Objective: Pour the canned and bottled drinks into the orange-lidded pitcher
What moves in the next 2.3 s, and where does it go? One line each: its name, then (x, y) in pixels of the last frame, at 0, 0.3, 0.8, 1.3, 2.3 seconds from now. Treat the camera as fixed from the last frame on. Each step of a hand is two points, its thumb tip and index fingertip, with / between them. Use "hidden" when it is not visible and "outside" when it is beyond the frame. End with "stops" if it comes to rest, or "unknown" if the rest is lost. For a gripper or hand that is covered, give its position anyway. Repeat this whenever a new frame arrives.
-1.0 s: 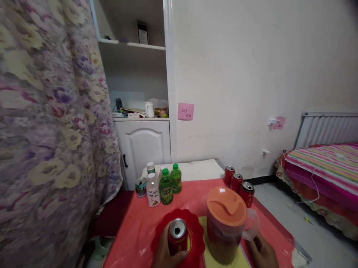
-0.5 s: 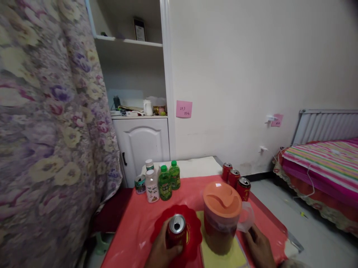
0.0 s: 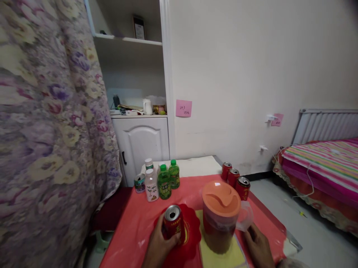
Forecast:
left hand: (180, 232)/(172, 211) (181, 231)/(173, 209) (174, 227)/(169, 207) (174, 225)/(172, 208) (175, 228)/(174, 212)

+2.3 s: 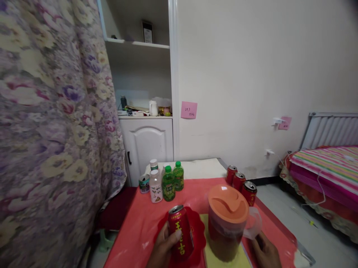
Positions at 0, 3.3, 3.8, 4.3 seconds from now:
clear pitcher with orange lid: (227, 224) (211, 221) (207, 222) hidden
left hand: (181, 231)/(179, 214) (182, 240)/(178, 214) (180, 241)/(175, 214) (181, 245)/(174, 215)
right hand: (249, 235)/(249, 237) (238, 204)/(234, 213) (234, 205)/(236, 221) unknown

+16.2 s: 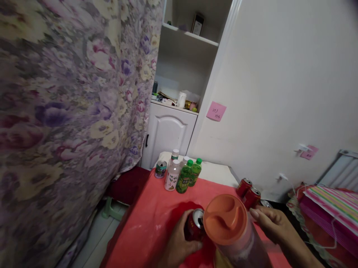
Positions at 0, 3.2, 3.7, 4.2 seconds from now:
red drink can with yellow lettering: (195, 226) (198, 225) (200, 228) (217, 249)
clear pitcher with orange lid: (236, 238) (246, 228) stops
left hand: (201, 246)/(199, 212) (197, 234)/(193, 210) unknown
right hand: (251, 209)/(266, 226) (194, 240)/(203, 211) (196, 244)/(202, 214) (212, 267)/(217, 229)

